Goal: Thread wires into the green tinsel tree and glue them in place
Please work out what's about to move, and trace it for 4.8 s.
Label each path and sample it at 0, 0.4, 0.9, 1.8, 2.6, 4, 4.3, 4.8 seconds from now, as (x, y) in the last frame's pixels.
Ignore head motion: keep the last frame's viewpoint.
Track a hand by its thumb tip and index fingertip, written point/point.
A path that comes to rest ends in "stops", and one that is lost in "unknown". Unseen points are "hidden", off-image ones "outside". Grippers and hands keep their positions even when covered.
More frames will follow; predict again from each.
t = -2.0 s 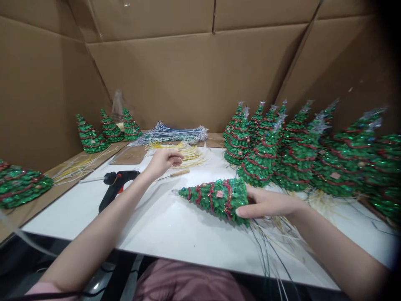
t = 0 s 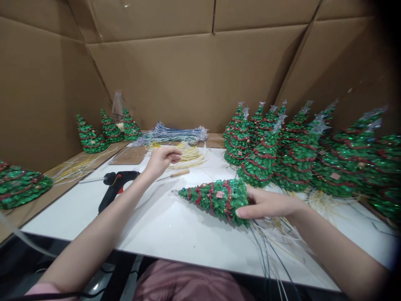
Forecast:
left hand: (178, 155)/(182, 156) (178, 152)/(181, 153) (178, 151)/(181, 151) (177, 150)/(180, 151) (178, 151)/(181, 149) (174, 148)/(177, 147) (176, 148)/(177, 146) (180, 150)/(178, 153)
right hand: (236, 214)/(223, 207) (237, 213)/(222, 207) (237, 214)/(223, 209) (236, 214)/(221, 206) (235, 210)/(218, 195) (232, 207)/(226, 200) stops

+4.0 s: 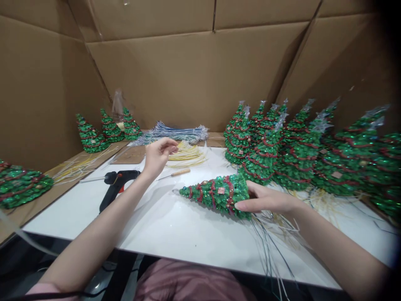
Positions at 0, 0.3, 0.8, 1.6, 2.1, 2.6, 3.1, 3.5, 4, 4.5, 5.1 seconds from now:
thin yellow and white wire: hidden hidden hidden (190, 164) (192, 166) (191, 166) (183, 155) (185, 157) (186, 157) (188, 161) (187, 156)
left hand: (175, 147)/(177, 146) (176, 147)/(177, 145) (181, 149)/(179, 152) (188, 155)/(183, 155) (188, 158)/(187, 157) (190, 155)/(184, 156) (180, 143)/(177, 147) (178, 142)/(175, 145) (182, 146)/(180, 145) (183, 145)/(181, 147) (181, 143)/(175, 146)

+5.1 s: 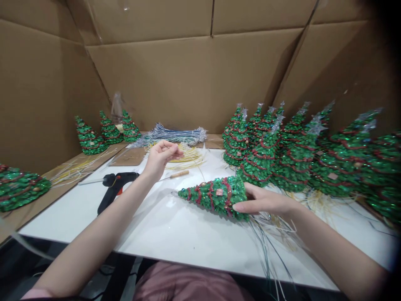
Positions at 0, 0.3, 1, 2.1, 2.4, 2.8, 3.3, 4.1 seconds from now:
thin yellow and white wire: (186, 158) (182, 152) (188, 149) (186, 119) (202, 133) (190, 130) (195, 143) (185, 155)
left hand: (180, 146)/(175, 148) (173, 145)/(167, 144) (173, 152)/(181, 147) (182, 149)/(180, 148) (182, 146)/(186, 148) (180, 142)/(180, 154) (184, 149)/(188, 151) (193, 160)/(192, 163)

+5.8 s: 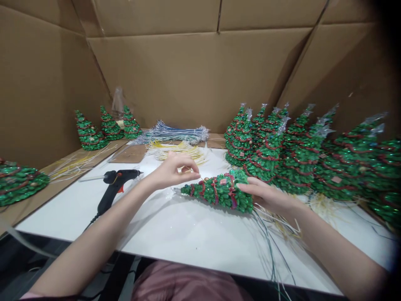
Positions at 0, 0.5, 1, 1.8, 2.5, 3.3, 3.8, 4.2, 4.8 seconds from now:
right hand: (234, 185)/(230, 188) (236, 175)/(240, 187) (236, 173)/(245, 191) (236, 174)/(243, 191) (236, 174)/(241, 191) (236, 173)/(242, 191) (236, 173)/(241, 192) (236, 174)/(237, 190) (236, 174)/(241, 191)

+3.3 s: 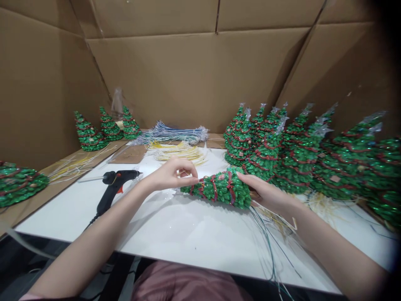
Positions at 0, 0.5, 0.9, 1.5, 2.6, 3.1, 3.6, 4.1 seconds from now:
right hand: (235, 173)/(241, 191) (235, 173)/(240, 192) (234, 174)/(236, 190) (235, 174)/(240, 191) (233, 177)/(234, 190) (233, 179)/(243, 190) (232, 184)/(231, 185) (231, 188)/(231, 191)

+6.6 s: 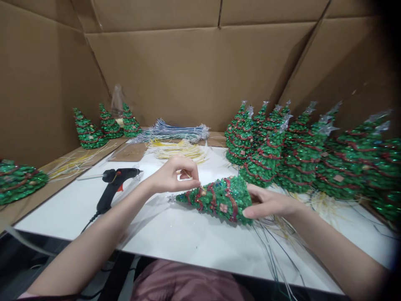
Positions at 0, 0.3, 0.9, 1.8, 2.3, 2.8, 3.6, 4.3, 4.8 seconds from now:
green tinsel tree with red garland: (221, 200) (220, 201) (220, 203) (220, 197) (219, 206) (220, 209) (222, 215) (221, 207) hidden
thin yellow and white wire: (187, 175) (187, 175) (186, 176) (186, 176) (184, 172) (185, 177) (186, 178) (187, 181) (190, 186)
left hand: (202, 184)/(194, 187) (200, 182)/(194, 186) (199, 186)/(193, 190) (199, 185)/(193, 189) (198, 180)/(190, 184) (199, 188)/(191, 189) (199, 191)/(192, 192) (199, 192)/(193, 196) (202, 193)/(196, 197)

